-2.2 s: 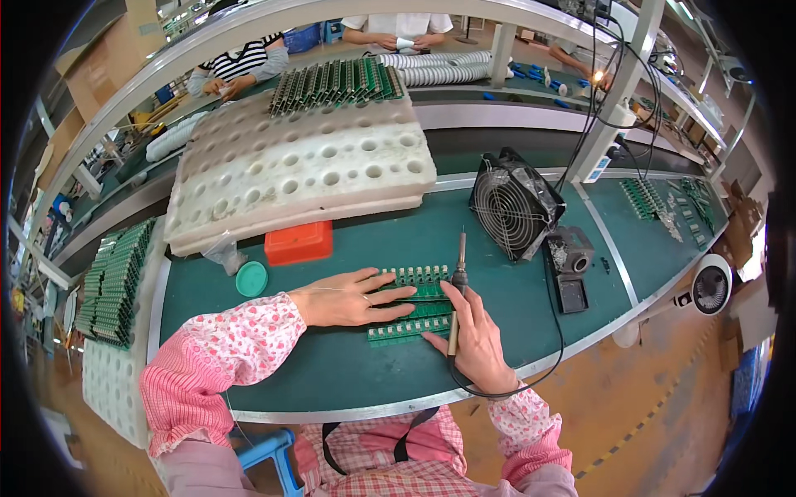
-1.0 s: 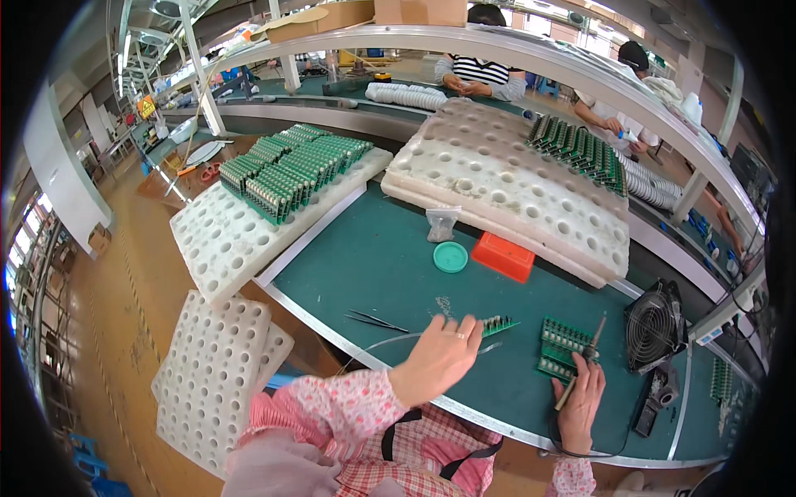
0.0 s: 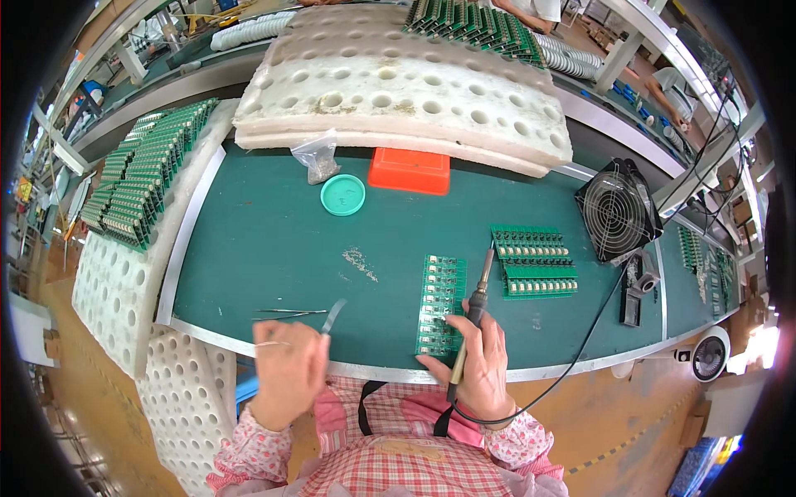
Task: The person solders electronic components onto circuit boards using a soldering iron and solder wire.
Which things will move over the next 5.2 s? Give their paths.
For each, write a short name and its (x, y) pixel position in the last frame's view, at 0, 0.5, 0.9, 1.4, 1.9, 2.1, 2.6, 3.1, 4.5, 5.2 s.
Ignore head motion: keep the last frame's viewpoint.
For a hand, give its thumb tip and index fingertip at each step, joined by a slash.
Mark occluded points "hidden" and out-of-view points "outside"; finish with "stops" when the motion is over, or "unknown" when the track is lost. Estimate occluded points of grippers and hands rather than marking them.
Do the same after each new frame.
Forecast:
soldering iron: (478, 304) (459, 315) (472, 308) (480, 322) (476, 314) (475, 317) (472, 320) (471, 321) (485, 324) (493, 323)
green circuit board panel: (442, 306) (441, 306) (448, 304) (444, 338) (432, 341) (432, 341) (432, 341) (432, 342) (437, 339) (438, 338)
black tweezers: (290, 313) (293, 305) (335, 319) (320, 304) (317, 288) (319, 290) (318, 294) (320, 293) (382, 314) (382, 321)
solder wire: (274, 344) (255, 315) (305, 325) (304, 308) (294, 292) (296, 293) (299, 296) (298, 297) (353, 322) (355, 329)
left hand: (328, 346)/(318, 343) (290, 316)/(288, 301) (346, 330)/(344, 317) (343, 314)/(340, 302) (333, 291)/(332, 280) (334, 291)/(333, 281) (332, 293)/(332, 284) (334, 292)/(334, 283) (397, 317)/(399, 306) (394, 316)/(399, 306)
right hand: (427, 356)/(447, 323) (440, 358)/(447, 339) (450, 352)/(457, 336) (449, 380)/(456, 345) (444, 365)/(456, 331) (444, 366)/(454, 334) (443, 369)/(451, 338) (443, 369)/(450, 339) (452, 366)/(468, 336) (468, 364)/(486, 332)

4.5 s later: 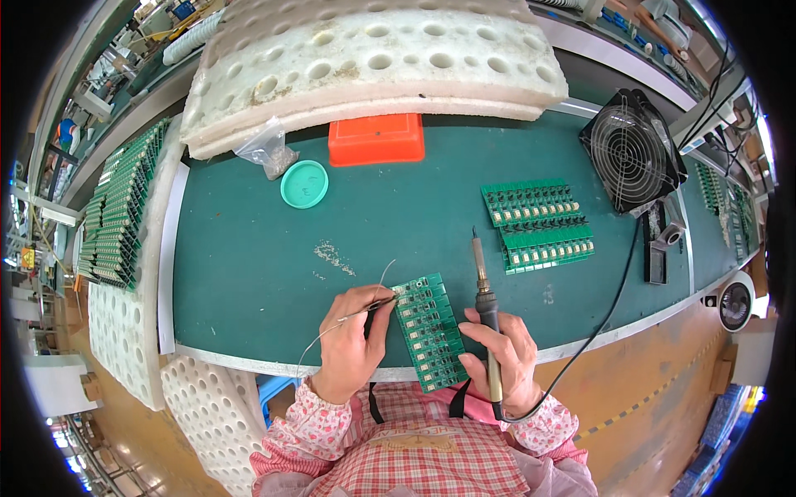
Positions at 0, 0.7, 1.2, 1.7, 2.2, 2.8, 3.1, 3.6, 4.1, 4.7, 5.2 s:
soldering iron: (486, 306) (494, 307) (480, 314) (474, 315) (473, 323) (469, 337) (467, 342) (456, 300) (465, 290) (468, 291) (467, 297)
black tweezers: (371, 307) (372, 314) (374, 316) (374, 316) (374, 317) (378, 316) (374, 314) (366, 311) (326, 291) (334, 288) (337, 293)
solder wire: (341, 321) (343, 328) (343, 330) (345, 330) (345, 330) (346, 331) (343, 329) (336, 326) (305, 299) (312, 302) (315, 305)
right hand: (455, 354)/(467, 323) (469, 356)/(486, 318) (489, 327)/(496, 312) (482, 333)/(490, 316) (480, 329)/(487, 321) (448, 333)/(458, 330) (445, 337)/(454, 333) (437, 350)/(444, 309) (439, 337)/(453, 295) (443, 340)/(457, 296) (442, 343)/(457, 302)

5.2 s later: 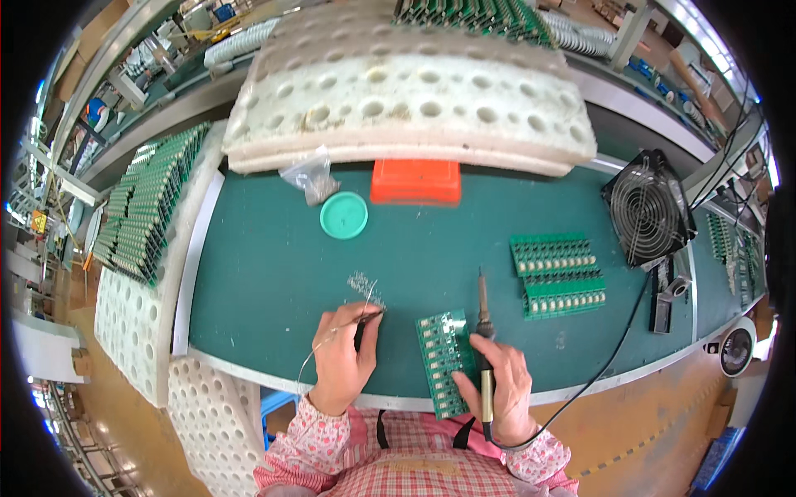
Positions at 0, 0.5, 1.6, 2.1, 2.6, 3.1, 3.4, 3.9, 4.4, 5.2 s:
soldering iron: (485, 333) (494, 331) (494, 335) (499, 357) (490, 359) (494, 363) (493, 371) (481, 380) (500, 368) (488, 335)
black tweezers: (363, 318) (398, 343) (397, 345) (396, 346) (397, 346) (398, 346) (398, 346) (402, 346) (401, 345) (349, 313)
solder wire: (341, 327) (368, 349) (368, 358) (368, 358) (368, 359) (368, 359) (368, 360) (370, 359) (371, 358) (329, 319)
left hand: (373, 318)/(372, 313) (407, 342)/(410, 336) stops
right hand: (457, 374)/(477, 336) (468, 364)/(491, 332) (468, 370)/(489, 338) (498, 368)/(504, 358) (490, 377)/(493, 364) (493, 368)/(496, 361) (476, 363)/(482, 358) (462, 371)/(468, 368) (485, 373)/(494, 369) (461, 367)/(478, 338)

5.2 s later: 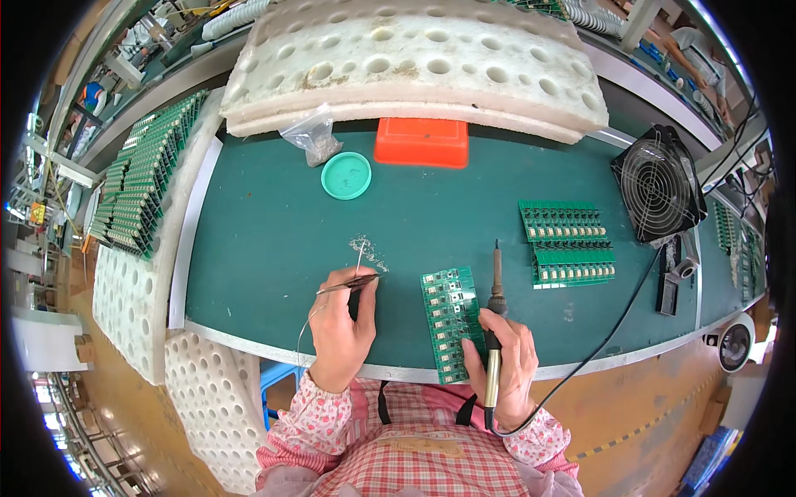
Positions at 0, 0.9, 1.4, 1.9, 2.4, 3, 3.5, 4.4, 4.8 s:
soldering iron: (496, 308) (499, 313) (503, 314) (502, 314) (500, 315) (505, 340) (501, 341) (499, 351) (492, 357)
black tweezers: (352, 283) (358, 283) (392, 313) (404, 317) (404, 317) (404, 320) stops
solder wire: (331, 290) (336, 293) (358, 321) (371, 329) stops
left hand: (371, 286)/(366, 276) (373, 284)/(366, 285) (411, 317)/(409, 308) (417, 314)/(420, 306) stops
right hand: (467, 342)/(486, 311) (470, 346)/(489, 315) (473, 344)/(495, 318) (473, 345)/(494, 319) (473, 345)/(493, 320) (503, 359)/(509, 346) (500, 360)/(504, 346) (479, 346)/(487, 341) (471, 352)/(480, 347)

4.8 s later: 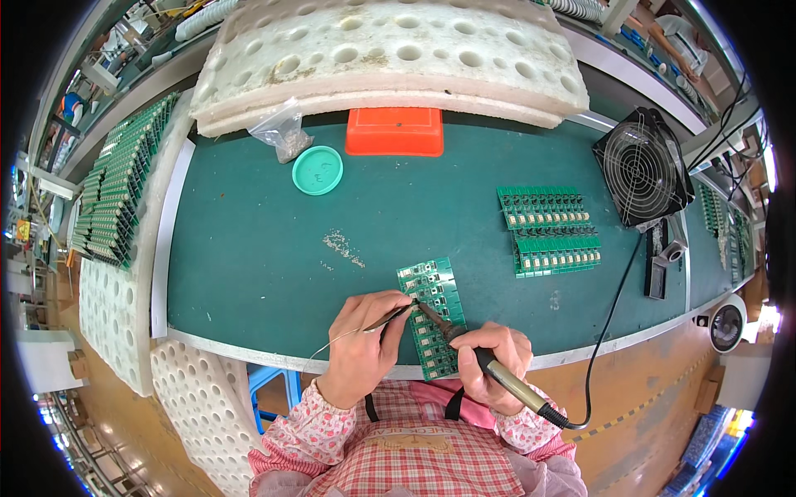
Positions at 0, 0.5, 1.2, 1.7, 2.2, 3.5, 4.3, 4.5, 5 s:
soldering iron: (476, 350) (492, 335) (473, 288) (482, 294) stops
green circuit board panel: (434, 318) (434, 318) (432, 297) stops
black tweezers: (389, 317) (387, 316) (331, 282) (340, 275) (336, 279) (339, 284) stops
solder wire: (356, 331) (355, 330) (308, 291) (315, 285) (314, 290) (318, 297) stops
left hand: (401, 311)/(405, 301) (402, 310)/(405, 301) (347, 283)/(343, 274) (351, 277)/(346, 268) (351, 280)/(344, 278) (351, 281)/(351, 272) stops
right hand: (454, 346)/(463, 341) (471, 347)/(485, 335) (442, 330)/(461, 290) (447, 334)/(472, 297) stops

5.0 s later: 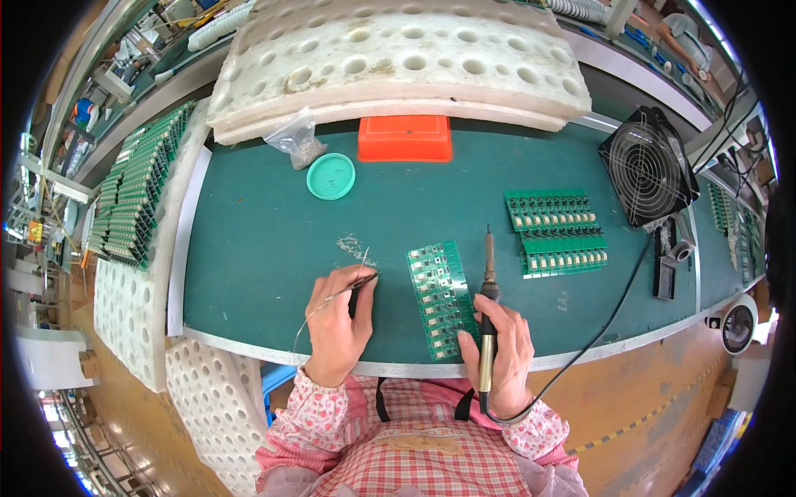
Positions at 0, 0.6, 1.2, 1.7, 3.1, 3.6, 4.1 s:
soldering iron: (489, 294) (487, 294) (489, 296) (493, 321) (490, 337) (487, 340) (507, 334)
black tweezers: (356, 283) (395, 303) (395, 307) (394, 309) (397, 310) (398, 308) (363, 291)
solder wire: (333, 296) (363, 315) (364, 320) (363, 322) (366, 323) (367, 322) (333, 304)
left hand: (365, 282)/(368, 273) (408, 305)/(409, 294) (409, 305)/(412, 291) (409, 303)/(412, 293) (409, 304)/(413, 293) (411, 303)/(415, 292) (375, 291)/(375, 284)
right hand: (459, 334)/(481, 298) (457, 334)/(480, 298) (460, 336)/(482, 300) (499, 339)/(502, 325) (468, 328)/(476, 321) (464, 333)/(472, 326) (505, 340)/(510, 334)

